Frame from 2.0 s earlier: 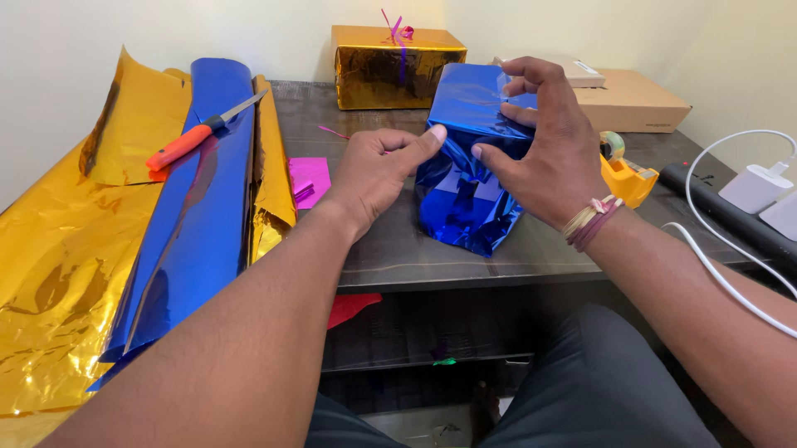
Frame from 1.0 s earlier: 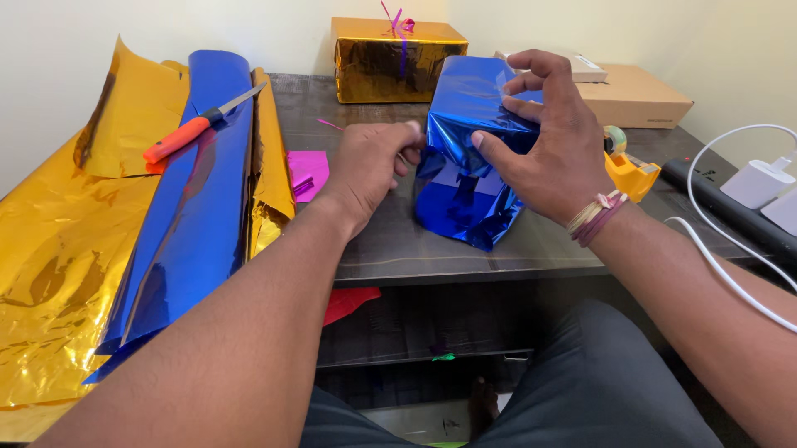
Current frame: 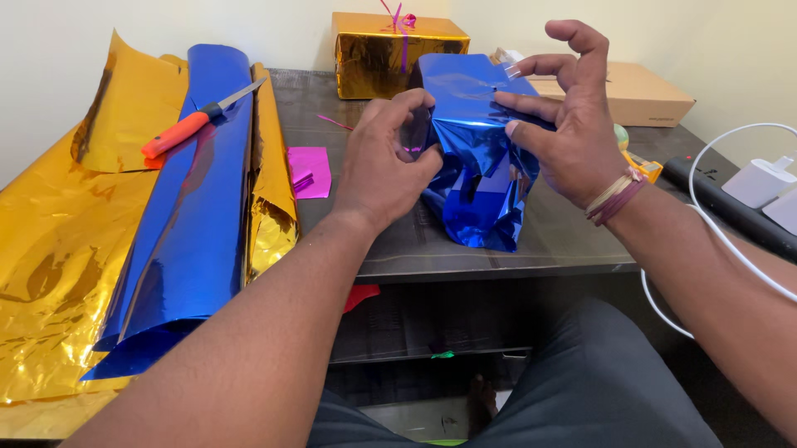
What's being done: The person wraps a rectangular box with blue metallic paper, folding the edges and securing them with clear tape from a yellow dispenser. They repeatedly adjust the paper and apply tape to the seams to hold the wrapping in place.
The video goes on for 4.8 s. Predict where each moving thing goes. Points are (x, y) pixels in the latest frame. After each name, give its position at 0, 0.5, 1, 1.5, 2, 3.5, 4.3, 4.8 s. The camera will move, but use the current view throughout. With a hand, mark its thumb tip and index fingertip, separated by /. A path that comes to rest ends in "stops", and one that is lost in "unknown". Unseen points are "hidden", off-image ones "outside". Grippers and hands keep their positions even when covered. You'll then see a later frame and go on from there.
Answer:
left hand: (435, 151)/(428, 99) (447, 157)/(427, 93) (451, 158)/(433, 92) (451, 140)/(438, 155) (442, 149)/(443, 145) (434, 139)/(426, 133) (425, 137)/(426, 133) (459, 135)/(451, 154)
right hand: (513, 130)/(557, 34) (461, 199)/(489, 84) (457, 169)/(502, 67) (456, 172)/(497, 73) (459, 170)/(496, 71) (454, 148)/(503, 65) (512, 112)/(576, 37) (473, 156)/(543, 51)

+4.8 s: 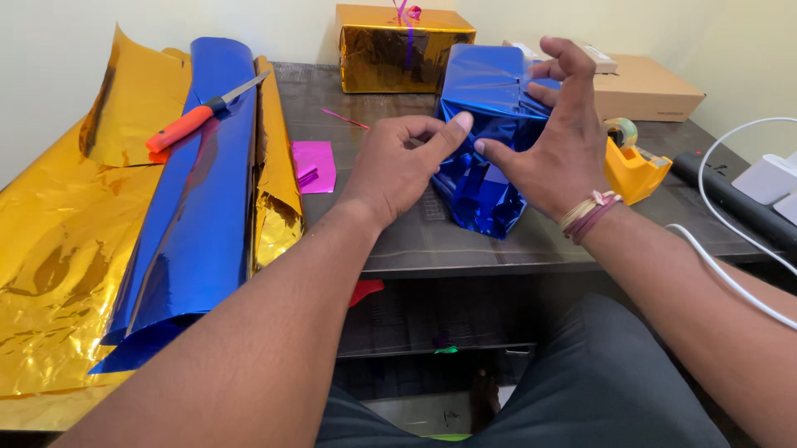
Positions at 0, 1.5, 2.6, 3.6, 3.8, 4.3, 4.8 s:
box wrapped in blue metallic paper: (491, 132) (491, 127) (513, 115) stops
piece of clear tape: (528, 60) (547, 59) (589, 56) (571, 62) (551, 63) (543, 68) (540, 73)
left hand: (464, 130)/(456, 149) (444, 110)/(436, 99) (527, 80)/(526, 68) (524, 82)/(528, 68) (522, 80)/(527, 66) (521, 78)/(526, 64) (529, 75)/(525, 67)
right hand: (478, 151)/(551, 44) (528, 118)/(601, 40) (607, 86)/(669, 43) (603, 66)/(575, 73) (582, 55)/(554, 67) (550, 80)/(548, 64) (542, 90)/(550, 64)

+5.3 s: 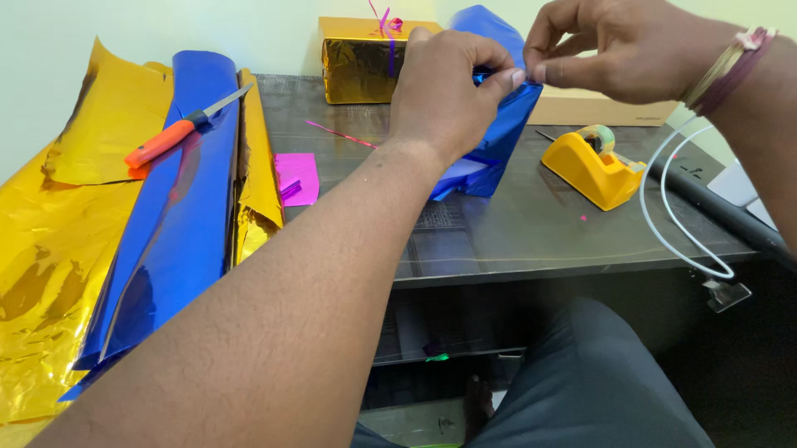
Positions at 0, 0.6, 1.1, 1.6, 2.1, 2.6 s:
left hand: (519, 81)/(508, 71) (526, 73)/(509, 73) (518, 85)/(507, 76) (499, 87)/(505, 70) (505, 90)/(509, 70) (502, 95)/(504, 68)
right hand: (534, 76)/(530, 63) (532, 67)/(544, 59) (545, 71)/(550, 70) (541, 55)/outside (537, 71)/(599, 21) (549, 66)/(547, 60)

